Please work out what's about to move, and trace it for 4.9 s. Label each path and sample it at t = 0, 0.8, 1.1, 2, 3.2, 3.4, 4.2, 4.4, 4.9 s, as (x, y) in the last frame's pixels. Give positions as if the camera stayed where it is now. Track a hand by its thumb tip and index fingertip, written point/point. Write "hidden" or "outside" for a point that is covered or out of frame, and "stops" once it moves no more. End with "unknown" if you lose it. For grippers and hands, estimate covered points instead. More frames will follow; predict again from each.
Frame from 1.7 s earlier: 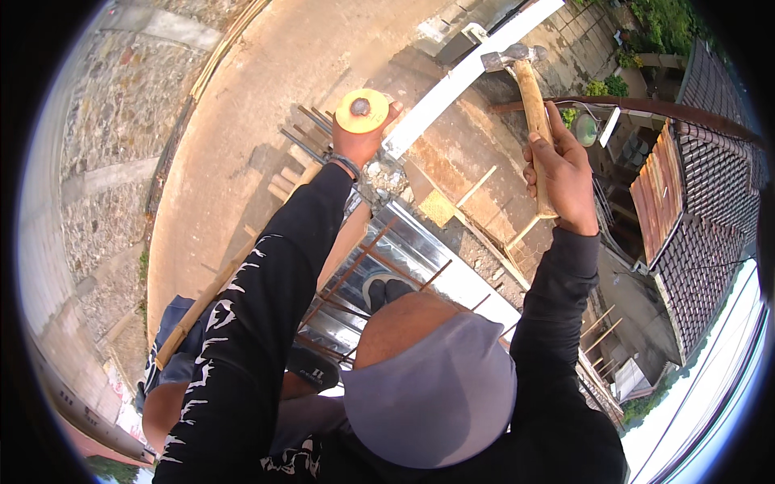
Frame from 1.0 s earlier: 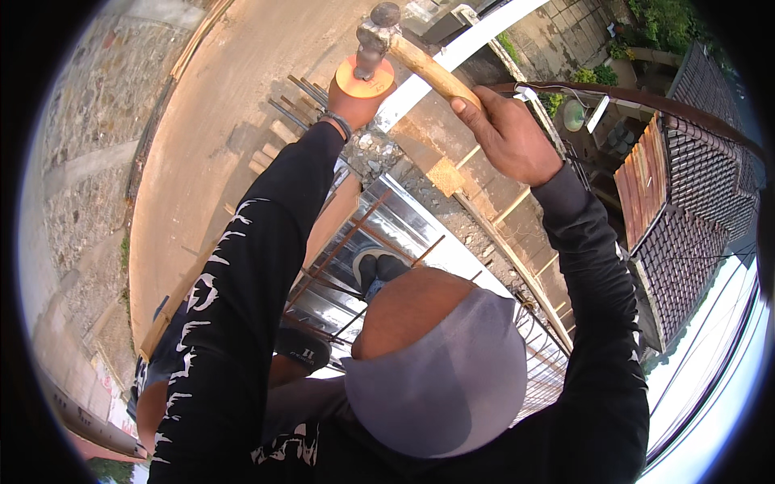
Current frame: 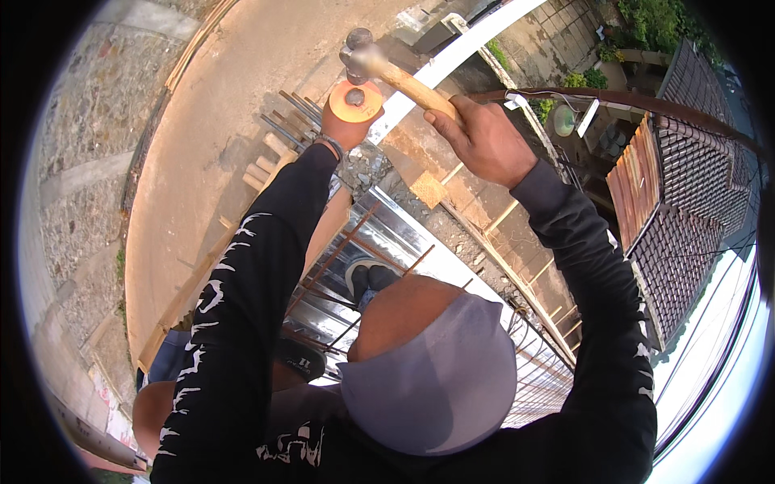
hammer with wooden handle: (412, 87) (414, 102) (418, 98) (440, 78) (382, 125) (375, 104) (388, 86) (435, 90) (495, 123)
chisel with orange hand guard: (356, 103) (355, 106) (358, 108) (357, 97) (196, 194) (193, 186) (203, 177) (203, 148) (248, 64)
left hand: (384, 100)/(371, 86) (379, 112)/(368, 92) (389, 114)/(377, 94) (374, 103)/(364, 93) (202, 178)/(193, 184) (199, 168)/(191, 174) (202, 155)/(202, 155) (198, 113)/(202, 118) (258, 46)/(254, 35)
right hand: (437, 115)/(452, 112) (432, 119)/(451, 117) (443, 126)/(461, 124) (454, 109)/(470, 116) (393, 127)/(413, 135) (382, 123)/(399, 131) (389, 94)/(397, 111) (433, 101)/(437, 114) (489, 140)/(483, 133)

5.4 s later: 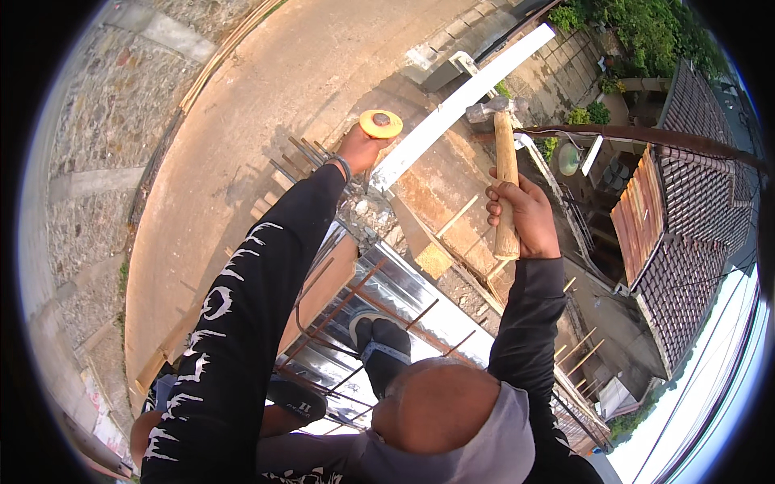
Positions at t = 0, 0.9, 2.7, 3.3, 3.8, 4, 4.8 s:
hammer with wooden handle: (506, 163) (426, 132) (463, 140) (517, 149) (419, 146) (406, 144) (444, 128)
chisel with orange hand guard: (378, 133) (378, 125) (396, 144) (337, 136) (191, 194) (202, 230) (256, 176)
left hand: (390, 138)/(390, 126) (387, 129)/(384, 127) (405, 150)/(404, 138) (361, 121)/(351, 121) (182, 163)/(186, 176) (193, 202)/(198, 211) (273, 161)/(265, 159)
right hand: (496, 184)/(489, 173) (431, 140)/(439, 164) (462, 144)/(461, 169) (510, 156)/(505, 175) (423, 155)/(428, 162) (403, 156)/(411, 163) (454, 136)/(451, 138)

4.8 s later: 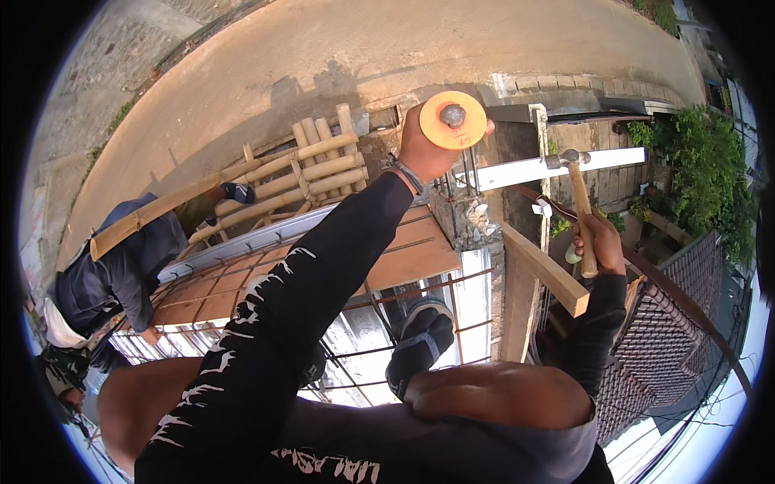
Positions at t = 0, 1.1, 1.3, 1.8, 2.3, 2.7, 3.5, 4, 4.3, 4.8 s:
hammer with wooden handle: (581, 202) (601, 185) (605, 173) (534, 197) (505, 214) (527, 204) (520, 188) (568, 196) (482, 195) (518, 206)
chisel with orange hand guard: (453, 125) (453, 146) (454, 152) (454, 141) (456, 145) (457, 142) (471, 151) (477, 154) (445, 146) (474, 157)
left hand: (486, 130)/(473, 119) (475, 153)/(467, 137) (471, 162)/(463, 142) (476, 152)/(471, 137) (479, 154)/(478, 138) (467, 153)/(468, 138) (487, 167)/(484, 149) stops
right hand: (587, 214)/(578, 210) (599, 216)/(593, 205) (593, 214)/(588, 201) (520, 233)/(522, 222) (493, 235)/(503, 222) (500, 231)/(521, 214) (512, 239)/(528, 238) (534, 238)/(548, 241) (496, 240)/(511, 242) (505, 244)/(516, 248)

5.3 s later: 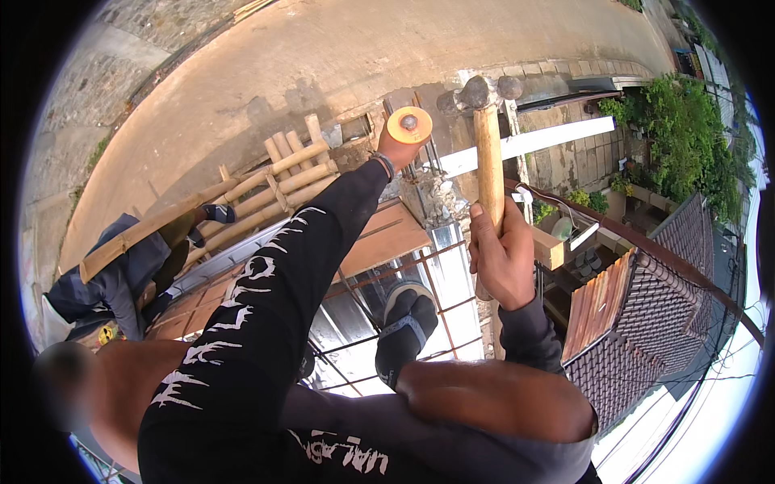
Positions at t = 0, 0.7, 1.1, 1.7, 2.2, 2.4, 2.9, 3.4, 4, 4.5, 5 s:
hammer with wooden handle: (489, 167) (490, 156) (528, 145) (492, 163) (478, 165) (494, 156) (471, 177) (481, 169) (470, 145) (453, 158) (475, 161)
chisel with orange hand guard: (409, 128) (316, 98) (296, 158) (353, 249) (353, 251) (354, 254) (354, 256) (353, 254) (351, 252) (343, 251) (341, 252)
left hand: (426, 131)/(421, 117) (328, 71)/(321, 79) (328, 133)/(317, 144) (365, 254)/(362, 241) (363, 259)/(362, 247) (365, 257)/(362, 246) (360, 261)/(362, 247) (359, 260)/(360, 244) (360, 258)/(366, 245) (359, 252)/(354, 244) (360, 252)/(356, 247)
right hand: (477, 208)/(477, 218) (480, 194)/(476, 202) (549, 168)/(521, 169) (486, 158)/(484, 165) (476, 157)/(475, 163) (483, 152)/(483, 160) (473, 168)/(472, 175) (480, 165)/(478, 172) (453, 177)/(482, 180) (450, 184)/(466, 180) (471, 164)/(471, 164)

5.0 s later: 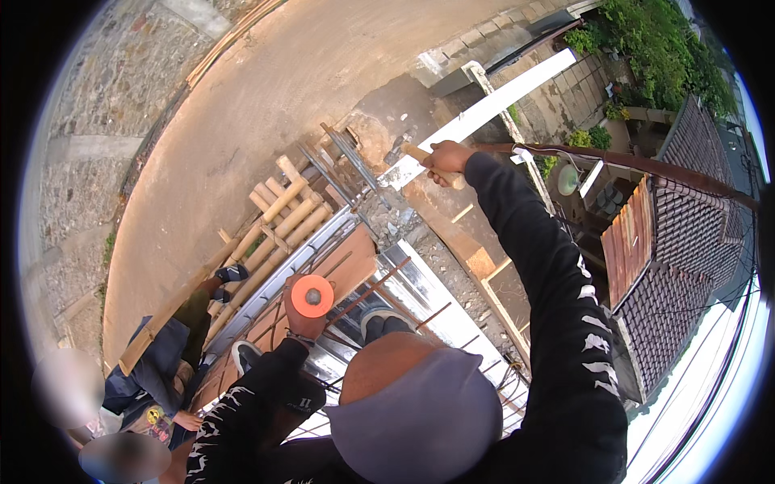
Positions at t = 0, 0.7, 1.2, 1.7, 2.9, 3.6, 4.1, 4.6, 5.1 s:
hammer with wooden handle: (424, 159) (429, 172) (420, 180) (454, 163) (388, 93) (375, 116) (378, 124) (366, 131) (369, 122)
chisel with orange hand guard: (311, 296) (315, 295) (317, 296) (328, 292) (262, 246) (319, 258) (319, 258) (317, 257) (324, 255)
left hand: (329, 291)/(324, 288) (332, 291)/(322, 290) (336, 291)/(327, 290) (340, 294)/(335, 281) (270, 243)/(259, 237) (322, 268)/(314, 260) (324, 265)/(316, 255) (328, 263)/(320, 254) (333, 266)/(326, 255)
right hand: (420, 163)/(422, 163) (424, 177)/(425, 169) (419, 180)/(422, 188) (456, 166)/(458, 171) (401, 97)/(410, 105) (368, 125)/(378, 129) (371, 130)/(378, 134) (364, 135)/(374, 139) (373, 127)/(381, 129)

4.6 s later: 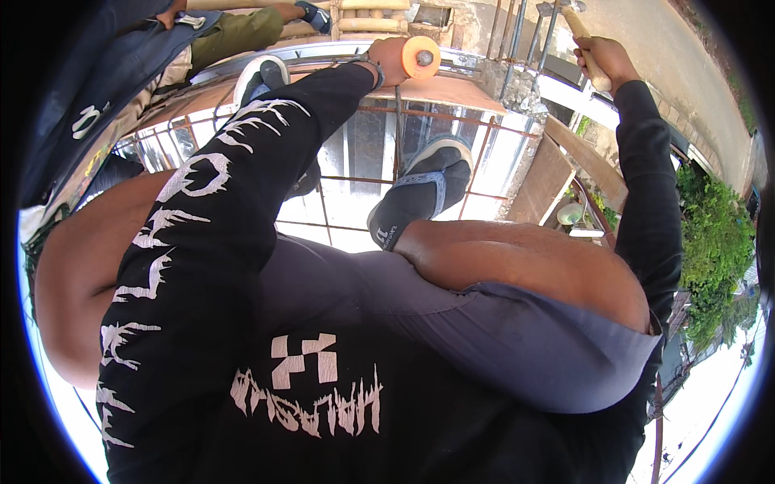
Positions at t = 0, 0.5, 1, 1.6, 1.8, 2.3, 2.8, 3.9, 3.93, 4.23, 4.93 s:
hammer with wooden handle: (580, 39) (579, 36) (604, 35) (476, 5) (461, 14) (461, 43) (458, 26) (467, 26) (466, 22) outside (487, 18)
chisel with orange hand guard: (417, 57) (426, 61) (430, 62) (406, 80) (409, 82) (417, 82) (414, 80) (408, 76) (408, 77) (416, 78) (419, 76)
left hand: (422, 70)/(419, 57) (424, 76)/(424, 63) (425, 73)/(424, 60) (408, 85)/(415, 69) (411, 88)/(418, 68) (418, 85)/(421, 71) stops
right hand: (576, 38)/(577, 48) (580, 42)/(578, 49) (590, 36)/(593, 38) (501, 14)/(506, 14) (491, 28)/(489, 21) (480, 47)/(476, 41) (484, 39)/(479, 30) (496, 38)/(501, 40) (494, 34)/(500, 36) outside (483, 29)/(493, 37)

